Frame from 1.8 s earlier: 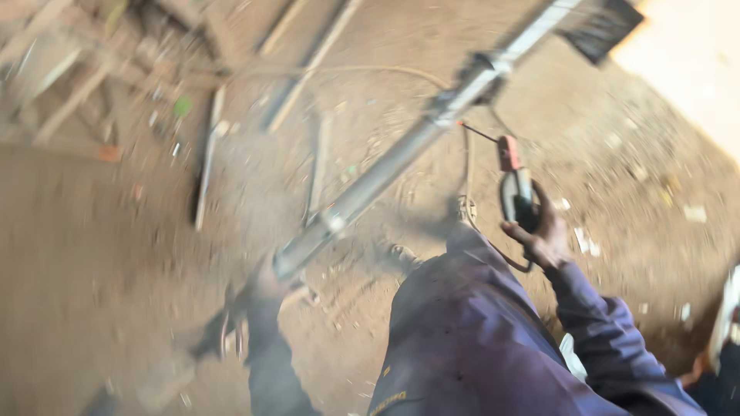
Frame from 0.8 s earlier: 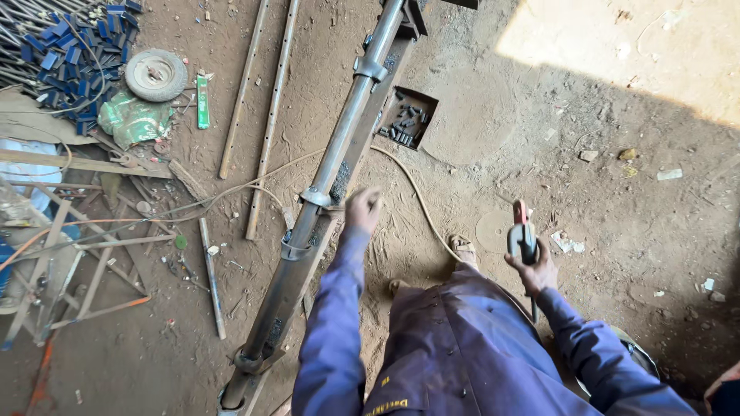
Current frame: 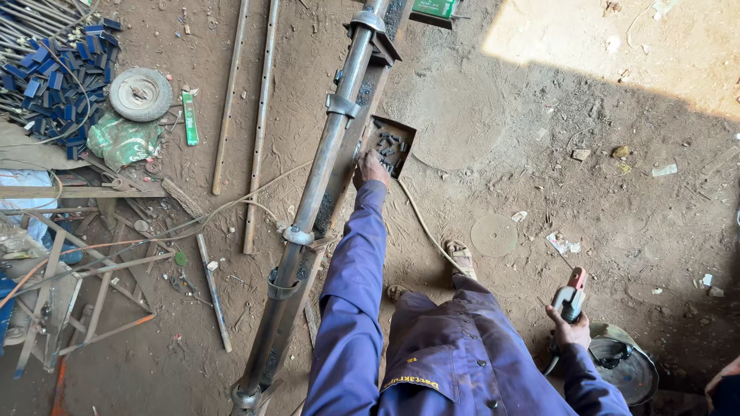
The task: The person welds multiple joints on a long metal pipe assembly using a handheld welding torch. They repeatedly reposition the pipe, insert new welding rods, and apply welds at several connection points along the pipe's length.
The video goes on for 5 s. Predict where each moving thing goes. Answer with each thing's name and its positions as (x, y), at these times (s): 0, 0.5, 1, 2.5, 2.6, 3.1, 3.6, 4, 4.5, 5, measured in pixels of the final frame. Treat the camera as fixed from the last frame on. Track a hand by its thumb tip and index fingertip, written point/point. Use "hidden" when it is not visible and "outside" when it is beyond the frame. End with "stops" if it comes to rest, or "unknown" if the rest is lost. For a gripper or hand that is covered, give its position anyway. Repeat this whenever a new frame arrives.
red and black welding electrode holder: (570, 297) (549, 290) (544, 275) (406, 304) (404, 304) (398, 304) (330, 352) (273, 406) (266, 399) (263, 402)
small steel pin: hidden hidden (375, 182) hidden hidden hidden hidden outside stops
left hand: (376, 147)/(375, 137) (398, 134)/(389, 124) (392, 171)/(391, 169) (255, 386)/(246, 384) (254, 386)/(247, 383) (254, 388)/(245, 386) (276, 387)/(245, 384) (279, 406)/(250, 415) (389, 414)/outside (380, 408)/(376, 413)
right hand: (541, 298)/(570, 304) (523, 299)/(563, 292) (514, 285)/(544, 285) (404, 332)/(420, 300) (403, 332)/(419, 298) (408, 337)/(409, 291) (361, 390)/(328, 336) outside/(261, 396) (308, 406)/(255, 391) (303, 408)/(251, 394)

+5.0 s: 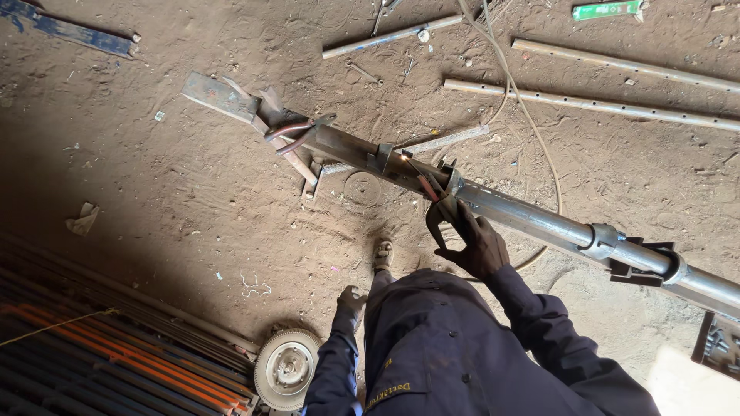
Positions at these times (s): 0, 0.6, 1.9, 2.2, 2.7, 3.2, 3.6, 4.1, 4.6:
right hand: (438, 254)/(460, 199) (438, 252)/(463, 198) (433, 250)/(457, 195) (432, 249)/(457, 195) (434, 248)/(457, 194) (431, 247)/(445, 200) (431, 247)/(451, 196) (430, 245)/(442, 202) (432, 244)/(452, 193)

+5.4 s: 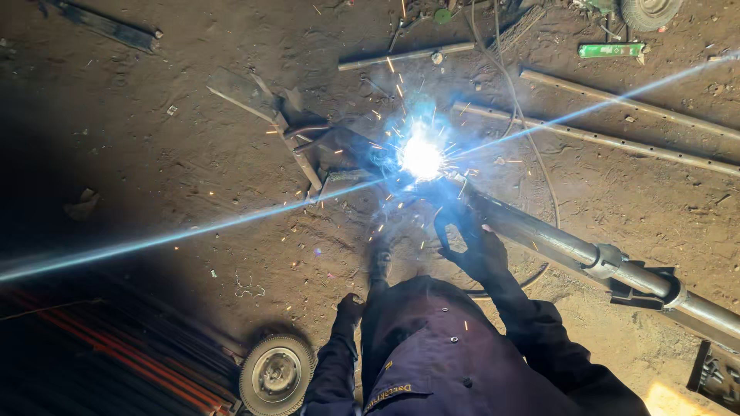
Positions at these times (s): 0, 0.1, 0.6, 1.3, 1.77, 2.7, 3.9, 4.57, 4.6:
red and black welding electrode holder: (451, 213) (452, 211) (462, 213) (503, 242) (515, 264) (522, 352) outside outside outside
red-handled pliers: (318, 133) (318, 133) (318, 133) (318, 133) (318, 133) (358, 186) outside outside outside
left hand: (374, 296)/(362, 290) (375, 296)/(363, 290) (371, 289)/(362, 281) (398, 166)/(391, 163) (420, 183)/(411, 179) (341, 191)/(335, 191) outside (660, 348)/(661, 346) (658, 348)/(659, 346)
right hand: (440, 251)/(461, 213) (443, 251)/(462, 212) (447, 251)/(479, 204) (494, 271)/(499, 261) (498, 291)/(501, 285) (492, 363)/(502, 358) outside outside outside

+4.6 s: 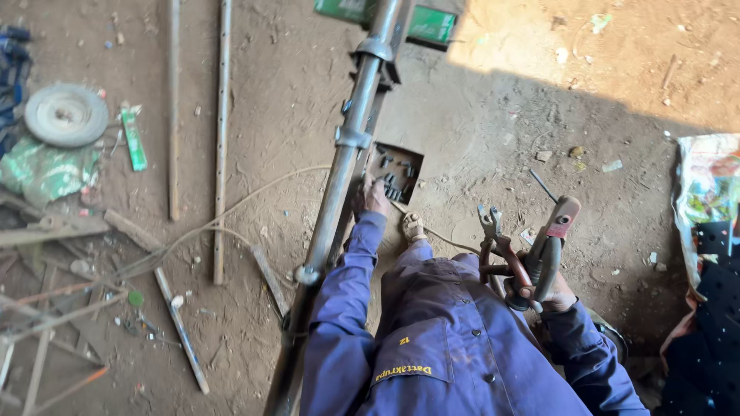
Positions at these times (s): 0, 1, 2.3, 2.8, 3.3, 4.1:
red and black welding electrode holder: (552, 243) (527, 235) (507, 264) (468, 278) (386, 324) (312, 407)
red-handled pliers: (499, 248) outside (545, 344) outside outside outside
small steel pin: hidden hidden (444, 275) (407, 299) (339, 343) outside
right hand: (526, 294)/(513, 260) (514, 280)/(511, 257) (532, 312)/(506, 282) (490, 322)/(469, 301) (416, 369)/(393, 343) (330, 413)/(331, 409)

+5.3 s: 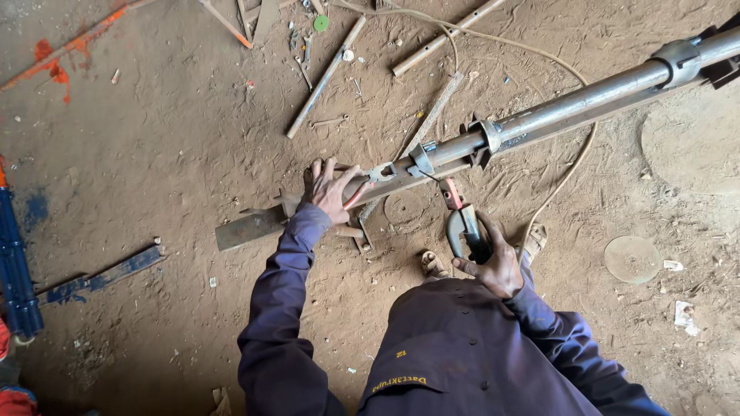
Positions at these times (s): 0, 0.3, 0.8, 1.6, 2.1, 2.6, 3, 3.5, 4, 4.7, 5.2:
red and black welding electrode holder: (462, 220) (450, 215) (441, 213) (434, 213) (433, 211) (428, 209) stops
red-handled pliers: (363, 183) (362, 182) (361, 183) (362, 183) (363, 183) (358, 180) (354, 177) (355, 172) (354, 172) stops
left hand: (347, 207)/(358, 170) (343, 208)/(358, 170) (336, 212)/(356, 167) (337, 211)/(357, 168) (338, 209)/(360, 167) (343, 197)/(357, 158) (342, 194)/(354, 154) (337, 192)/(353, 152) (344, 189)/(353, 153) (334, 197)/(352, 155) (345, 185)/(350, 153)
right hand: (454, 263)/(481, 211) (441, 258)/(468, 206) (428, 256)/(457, 203) (425, 254)/(451, 204) (424, 254)/(450, 204) (423, 248)/(446, 199) (421, 246)/(447, 193) stops

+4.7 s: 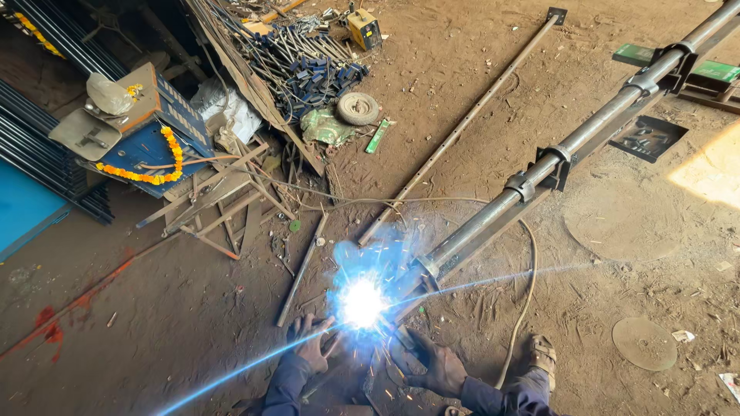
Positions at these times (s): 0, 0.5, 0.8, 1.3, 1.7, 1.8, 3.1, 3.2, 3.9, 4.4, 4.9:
red and black welding electrode holder: (405, 344) (404, 345) (402, 345) (402, 343) (408, 340) (409, 340) (469, 380) (466, 382) (396, 361) (395, 355) (394, 352)
red-handled pliers: (330, 333) (331, 333) (331, 333) (333, 332) (336, 333) (336, 333) (267, 401) (266, 383) (297, 335) stops
left hand: (322, 364)/(330, 319) (330, 349)/(329, 318) (331, 350)/(331, 314) (323, 358)/(330, 316) (323, 358)/(331, 315) (323, 361)/(331, 317) (301, 413)/(284, 406) (296, 396)/(279, 391) (308, 363)/(295, 353) (309, 367)/(296, 360) (307, 368)/(296, 360)
right hand: (406, 383)/(414, 328) (409, 384)/(414, 327) (408, 383)/(415, 328) (405, 383)/(411, 325) (408, 381)/(413, 332) (411, 378)/(420, 325) (487, 415)/(484, 383) (482, 415)/(481, 383) (406, 395)/(417, 363) (402, 386)/(415, 356) (401, 381)/(413, 355)

